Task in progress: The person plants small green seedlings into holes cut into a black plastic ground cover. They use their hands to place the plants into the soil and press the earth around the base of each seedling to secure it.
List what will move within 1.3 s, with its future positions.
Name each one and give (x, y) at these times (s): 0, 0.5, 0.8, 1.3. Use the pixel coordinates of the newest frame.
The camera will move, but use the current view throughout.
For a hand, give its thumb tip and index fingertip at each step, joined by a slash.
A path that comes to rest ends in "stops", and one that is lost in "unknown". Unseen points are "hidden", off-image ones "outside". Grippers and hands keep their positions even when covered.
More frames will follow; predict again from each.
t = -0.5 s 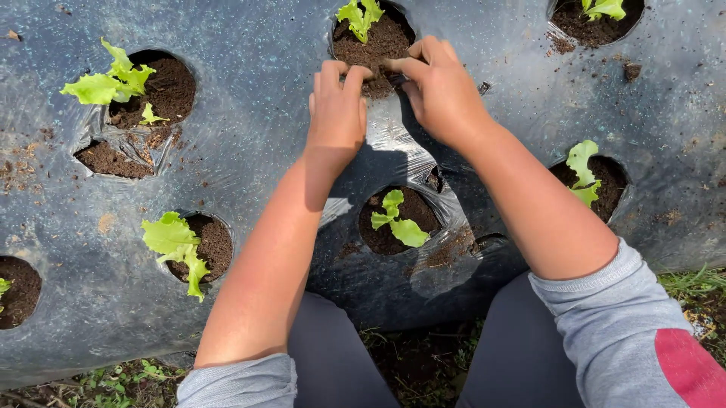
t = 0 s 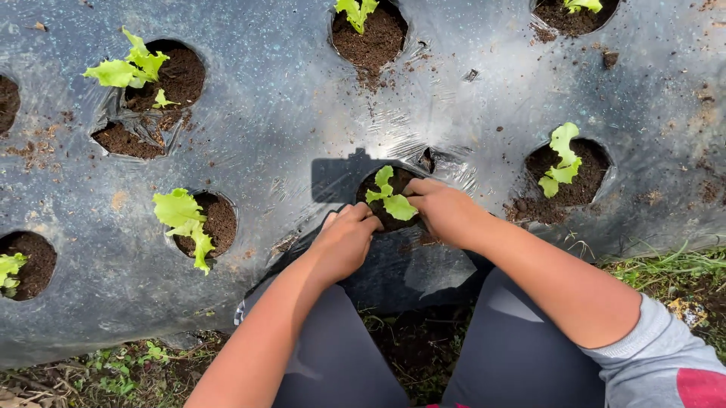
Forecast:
left hand: (370, 232)/(378, 228) (361, 222)/(366, 214) (366, 205)/(372, 190) (359, 219)/(374, 204)
right hand: (421, 211)/(414, 212) (420, 201)/(418, 204) (407, 191)/(398, 186) (402, 217)/(397, 216)

